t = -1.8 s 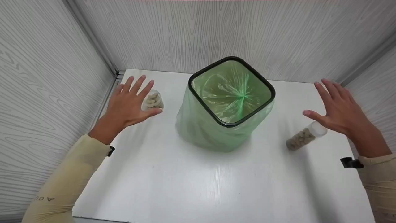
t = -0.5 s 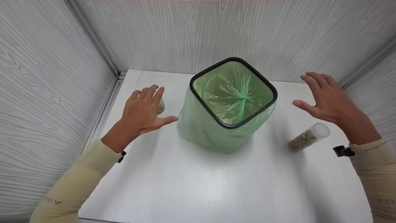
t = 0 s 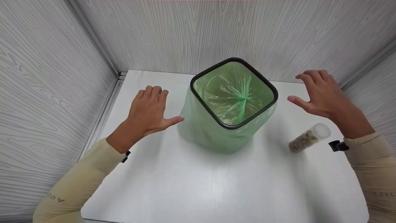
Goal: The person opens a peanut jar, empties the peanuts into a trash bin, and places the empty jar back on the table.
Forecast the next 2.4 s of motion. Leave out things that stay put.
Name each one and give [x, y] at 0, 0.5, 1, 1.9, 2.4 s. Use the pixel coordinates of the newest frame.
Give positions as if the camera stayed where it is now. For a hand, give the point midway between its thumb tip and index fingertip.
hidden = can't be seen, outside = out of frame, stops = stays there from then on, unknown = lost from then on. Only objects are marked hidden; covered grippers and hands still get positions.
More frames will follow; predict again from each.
left hand: [170, 104] [174, 106] [181, 104] [193, 103] [198, 103]
right hand: [291, 85] [285, 79] [278, 77] [264, 72] [258, 71]

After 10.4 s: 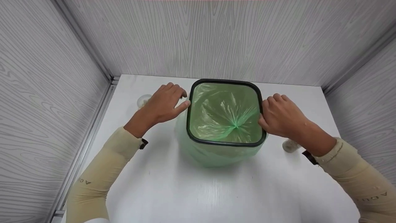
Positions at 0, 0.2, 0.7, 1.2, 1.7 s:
left hand: [184, 97] [180, 97] [174, 94] [163, 94] [154, 95]

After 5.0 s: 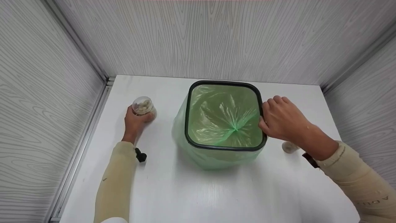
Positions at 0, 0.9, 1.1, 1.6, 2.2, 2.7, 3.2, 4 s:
short wide clear peanut jar: [144, 108] [144, 105] [146, 104] [149, 102] [153, 102] [155, 102] [156, 102] [162, 102]
left hand: [142, 106] [142, 102] [144, 100] [148, 98] [151, 98] [153, 98] [154, 99] [158, 99]

